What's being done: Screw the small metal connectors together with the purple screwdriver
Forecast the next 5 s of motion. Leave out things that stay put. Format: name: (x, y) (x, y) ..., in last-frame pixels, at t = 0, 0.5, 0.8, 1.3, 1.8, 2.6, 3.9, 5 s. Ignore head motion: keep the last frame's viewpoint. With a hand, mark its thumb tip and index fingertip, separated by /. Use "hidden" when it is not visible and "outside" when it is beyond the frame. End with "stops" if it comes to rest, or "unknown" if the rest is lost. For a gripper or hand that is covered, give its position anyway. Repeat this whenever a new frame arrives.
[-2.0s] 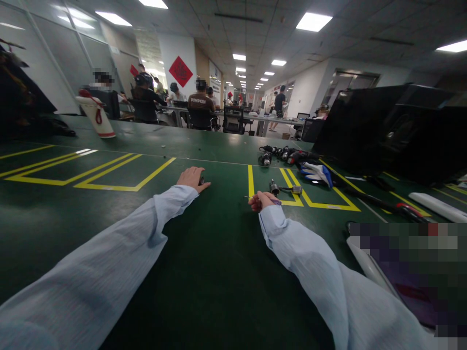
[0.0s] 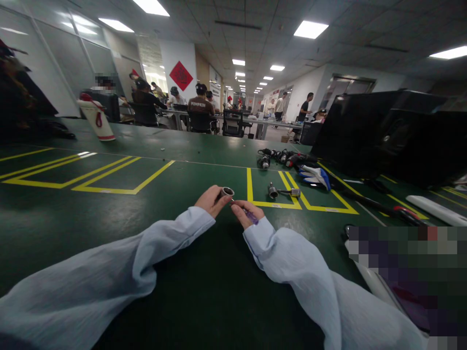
purple screwdriver: (247, 213) (247, 222) (255, 212) (247, 223) (239, 224) (237, 227) (242, 224) (249, 223)
cylindrical metal connector: (226, 193) (242, 205) (254, 197) (242, 204) (208, 218) hidden hidden (211, 218)
left hand: (230, 196)/(228, 196) (223, 192)/(234, 194) (221, 229)/(232, 215) (225, 221)/(226, 195) (208, 228)/(218, 213) (220, 232)/(223, 229) (220, 232)/(223, 232) (213, 225)/(217, 209)
right hand: (233, 207)/(232, 204) (227, 215)/(228, 215) (237, 206)/(241, 207) (229, 216)/(229, 216) (225, 219)/(221, 216) (225, 225)/(219, 220) (228, 221)/(224, 218) (236, 227)/(234, 226)

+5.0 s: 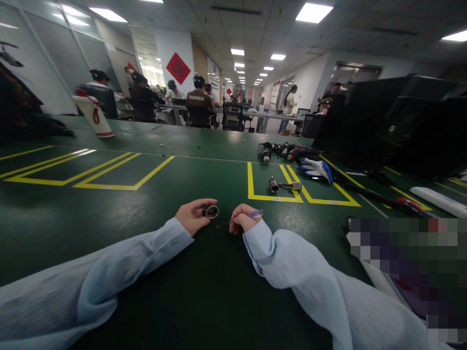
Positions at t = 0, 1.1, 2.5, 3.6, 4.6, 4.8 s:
purple screwdriver: (248, 216) (249, 217) (245, 222) (246, 220) (234, 239) (231, 244)
cylindrical metal connector: (210, 212) (217, 217) (211, 224) (209, 226) (206, 220) (206, 221)
left hand: (212, 219)/(216, 203) (216, 223)/(221, 208) (214, 230)/(216, 213) (212, 231)/(212, 216) (213, 225)/(211, 210) (213, 225)/(212, 211)
right hand: (235, 220)/(233, 219) (235, 222)/(232, 222) (230, 230)/(226, 230) (234, 226)/(230, 227) (222, 233)/(217, 233) (219, 237)/(214, 236)

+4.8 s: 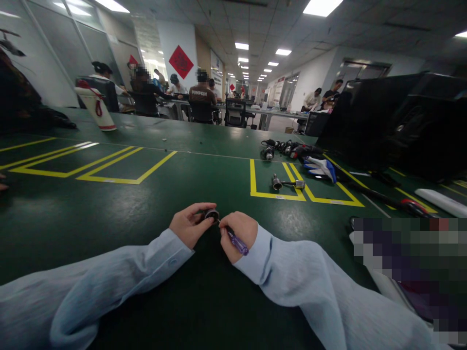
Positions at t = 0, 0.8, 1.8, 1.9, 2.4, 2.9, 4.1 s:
purple screwdriver: (236, 240) (231, 252) (232, 252) (232, 249) (232, 248) (232, 248) (249, 215)
left hand: (218, 220)/(216, 207) (216, 219)/(216, 208) (216, 218)/(217, 207) (216, 218)/(217, 207) (216, 217)/(218, 206) (216, 217)/(217, 207) (207, 214)/(210, 201)
right hand: (224, 232)/(219, 232) (222, 240)/(218, 239) (221, 240)/(217, 239) (222, 238)/(216, 236) (223, 236)/(216, 234) (223, 235)/(217, 235) (240, 217)/(236, 218)

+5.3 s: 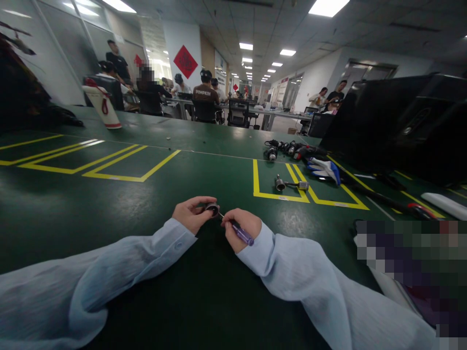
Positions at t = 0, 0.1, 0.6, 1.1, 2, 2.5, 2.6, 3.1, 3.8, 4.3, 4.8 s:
purple screwdriver: (239, 231) (238, 232) (237, 234) (251, 215) (250, 217) (244, 225) (243, 225) (240, 228) (237, 236) (234, 241) (233, 240)
right hand: (228, 225)/(222, 225) (228, 226)/(221, 226) (226, 227)/(220, 227) (238, 216)/(236, 215) (238, 219)/(233, 220) (230, 219)/(224, 220) (230, 219)/(223, 220) (228, 221)/(222, 221) (226, 227)/(220, 227) stops

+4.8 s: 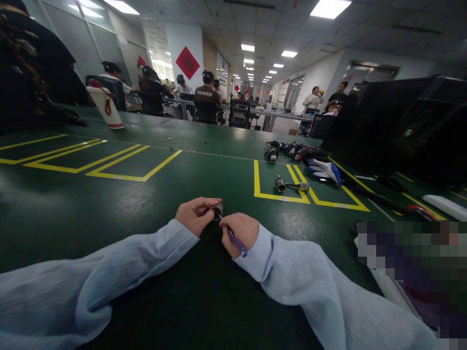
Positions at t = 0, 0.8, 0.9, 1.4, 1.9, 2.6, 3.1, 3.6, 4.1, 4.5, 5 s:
purple screwdriver: (235, 240) (233, 232) (247, 207) (241, 215) (235, 223) (240, 221) (255, 203) (253, 205) (253, 204) (254, 205) (265, 202)
cylindrical metal connector: (217, 211) (194, 172) (195, 173) (193, 172) (193, 172) (193, 172) (193, 172) (193, 172) (193, 172) (199, 180) (208, 192)
cylindrical metal connector: (280, 185) (280, 185) (280, 185) (278, 186) hidden hidden (212, 205) (173, 195) (171, 186) (169, 179) (169, 179)
left hand: (216, 211)/(218, 205) (198, 174)/(196, 164) (198, 174)/(197, 166) (195, 168)/(192, 158) (225, 235)/(232, 217) (225, 233)/(234, 215) (240, 241)/(243, 231) (198, 209)/(196, 213) (184, 176)/(182, 178) (204, 176)/(205, 171) (231, 222)/(238, 212)
right hand: (227, 227)/(219, 228) (221, 224)/(218, 222) (238, 201)/(235, 201) (273, 183)/(274, 179) (224, 229)/(227, 219) (224, 230)/(232, 219) (244, 200)/(245, 202) (243, 203)/(244, 203) (243, 203)/(243, 203) (243, 203)/(244, 203) (251, 193)/(245, 198)

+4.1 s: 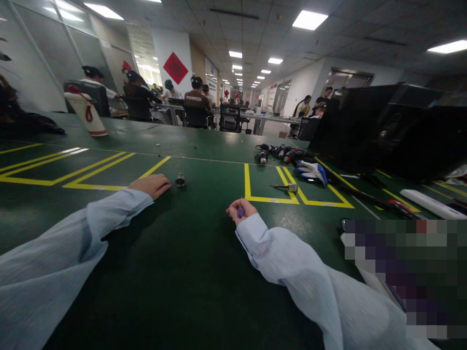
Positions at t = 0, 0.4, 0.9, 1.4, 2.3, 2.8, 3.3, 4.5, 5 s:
purple screwdriver: (240, 210) (241, 211) (250, 208) (248, 218) (240, 224) (240, 224) (240, 225) (239, 226) (236, 223)
cylindrical metal connector: (180, 181) (186, 189) (194, 201) (204, 216) (206, 229) (206, 230) (207, 231) (205, 224) (204, 223)
left hand: (170, 185)/(168, 187) (190, 184)/(192, 179) (218, 229)/(225, 218) (216, 219)/(209, 216) (213, 229)/(211, 230) (213, 230)/(210, 231) (212, 230)/(211, 232) (215, 228)/(211, 226) (215, 228)/(210, 227)
right hand: (230, 209)/(230, 209) (230, 209)/(230, 209) (236, 199)/(231, 204) (236, 212)/(232, 215) (225, 223)/(224, 225) (224, 226)/(224, 226) (223, 228)/(222, 229) (222, 223)/(222, 225) (224, 222)/(224, 221)

